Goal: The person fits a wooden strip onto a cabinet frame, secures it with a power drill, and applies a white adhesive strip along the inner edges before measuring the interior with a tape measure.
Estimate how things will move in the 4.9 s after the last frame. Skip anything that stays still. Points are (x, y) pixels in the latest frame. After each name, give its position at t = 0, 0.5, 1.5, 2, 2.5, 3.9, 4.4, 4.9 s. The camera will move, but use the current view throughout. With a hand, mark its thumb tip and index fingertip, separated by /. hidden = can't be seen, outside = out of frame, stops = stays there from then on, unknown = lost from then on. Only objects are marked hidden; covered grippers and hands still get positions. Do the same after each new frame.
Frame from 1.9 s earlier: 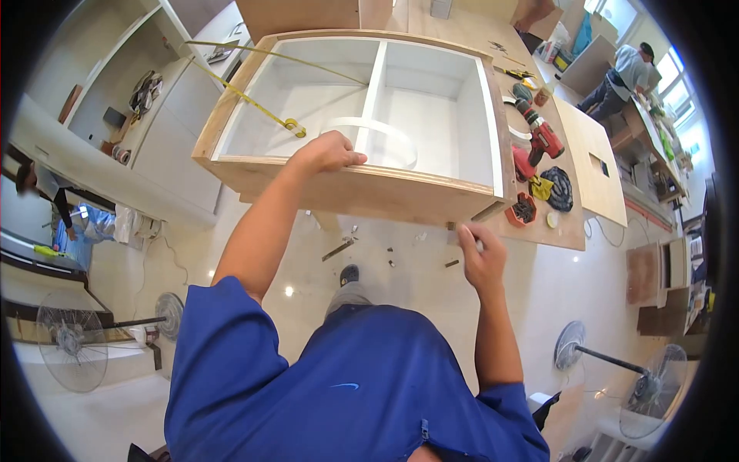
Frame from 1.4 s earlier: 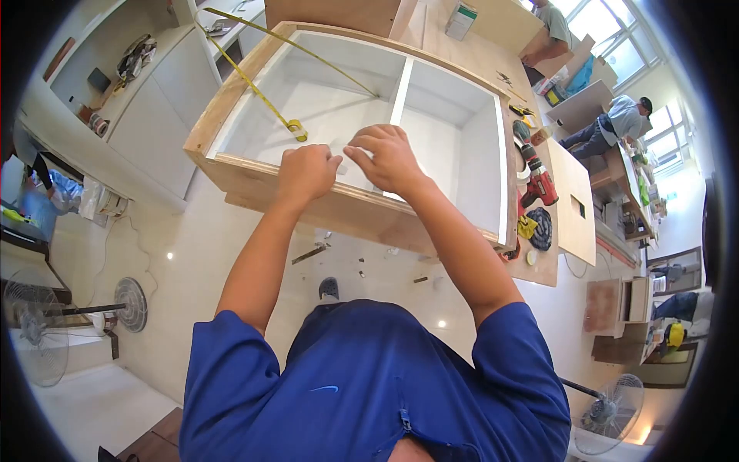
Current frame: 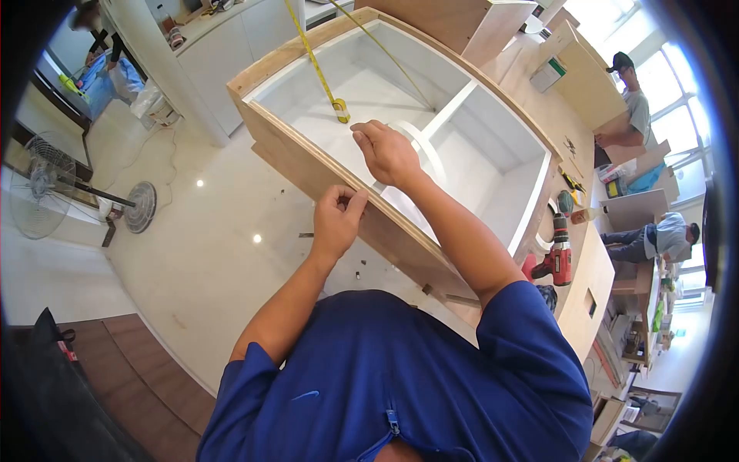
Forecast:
red cordless drill: (558, 256) (558, 256) (558, 256) (558, 256) (558, 256) (489, 361) (342, 406) (284, 367)
long dark screw: hidden hidden hidden hidden hidden (530, 320) (440, 339) (360, 287)
left hand: (364, 191)/(358, 199) (369, 187)/(356, 192) (376, 186)/(372, 197) (363, 209)/(357, 217) (539, 337)/(542, 331) (489, 387)/(486, 363) (361, 417)/(347, 404) (296, 377)/(293, 364)
right hand: (358, 133)/(357, 133) (368, 144)/(367, 146) (355, 142)/(364, 154) (545, 173)/(537, 165) (545, 319)/(541, 321) (538, 320)/(537, 318) (459, 323)/(461, 314) (369, 274)/(371, 261)

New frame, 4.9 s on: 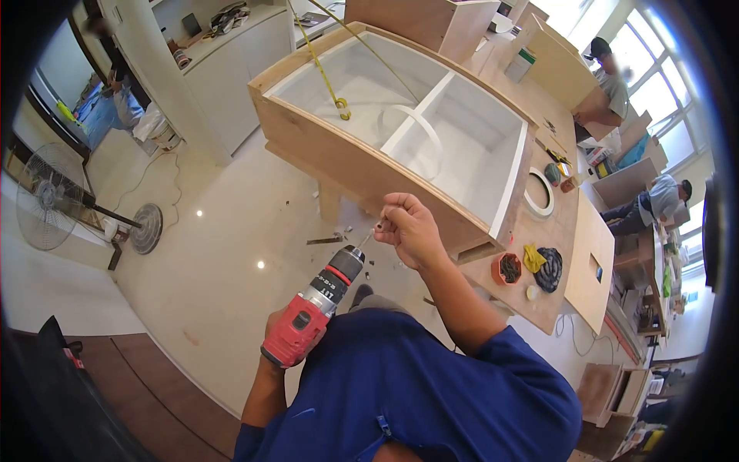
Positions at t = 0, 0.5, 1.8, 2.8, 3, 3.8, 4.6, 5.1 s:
red cordless drill: (312, 312) (303, 269) (300, 247) (313, 244) (311, 248) (314, 247) (317, 251) (314, 244)
long dark screw: (379, 223) (367, 196) (363, 179) (366, 173) (367, 173) (369, 169) stops
left hand: (324, 325)/(321, 311) (312, 284)/(308, 271) (297, 261)/(299, 242) (307, 257)/(307, 241) (306, 260)/(305, 246) (308, 259)/(306, 242) (310, 265)/(309, 242) (313, 254)/(313, 243)
right hand: (386, 208)/(386, 199) (371, 181)/(371, 175) (364, 177)/(365, 173) (368, 173)/(363, 172) stops

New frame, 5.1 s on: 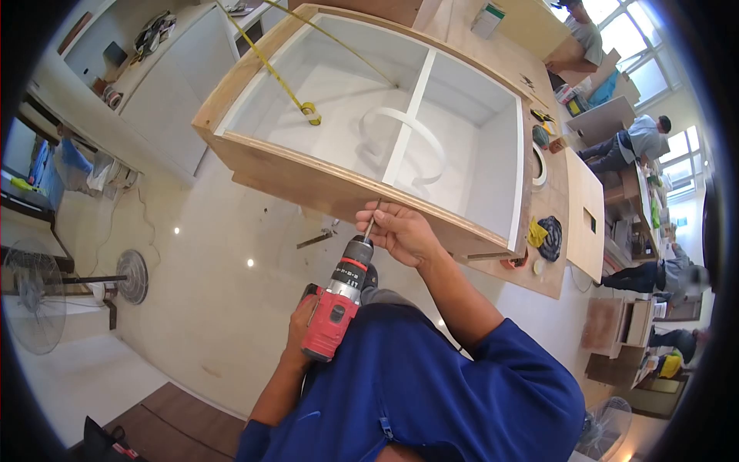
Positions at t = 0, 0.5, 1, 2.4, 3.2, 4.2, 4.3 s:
red cordless drill: (337, 304) (304, 318) (423, 304) (552, 193) stops
yellow tape measure: (308, 111) (308, 111) (308, 111) (308, 111) (310, 108) (349, 106) (350, 106)
left hand: (339, 315)/(337, 305) (319, 334)/(317, 324) (432, 336)/(427, 310) (452, 293)/(447, 284) (315, 38)/(313, 38) (365, 43)/(346, 47) (377, 43)/(359, 45)
right hand: (378, 210)/(366, 206) (372, 282)/(356, 266) (512, 287)/(505, 285) (548, 161)/(539, 166) (567, 177)/(570, 155) (486, 108)/(479, 114) (490, 98)/(481, 107)

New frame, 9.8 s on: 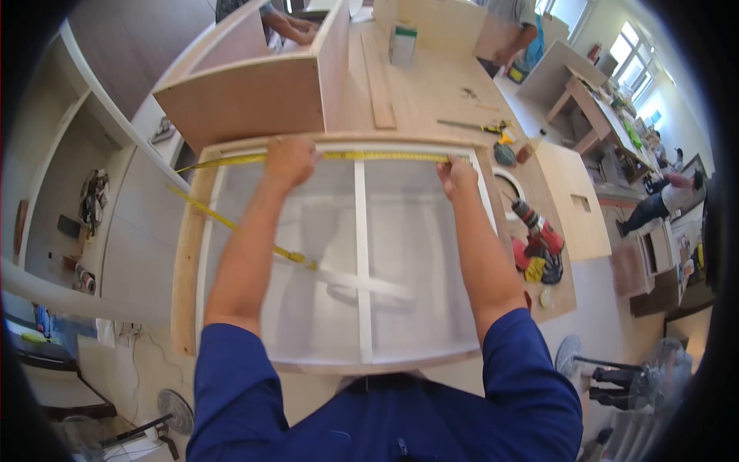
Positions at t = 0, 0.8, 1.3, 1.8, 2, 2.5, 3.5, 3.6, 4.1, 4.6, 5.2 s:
yellow tape measure: (297, 258) (325, 297) (324, 302) (307, 299) (304, 299) (299, 299) (302, 297) (301, 296) (296, 290) (300, 289) (299, 296)
left hand: (318, 152)/(308, 156) (313, 357)/(299, 360) (313, 357)/(305, 358) (316, 363)/(312, 361) (318, 362)/(314, 360) (320, 364)/(313, 360) (326, 372)/(308, 360) (328, 373)/(307, 359) (338, 382)/(304, 362) stops
right hand: (450, 152)/(447, 154) (418, 371)/(420, 352) (426, 362)/(426, 351) (424, 364)/(422, 351) (423, 363)/(422, 350) (407, 359)/(406, 343) (371, 349)/(360, 327) stops

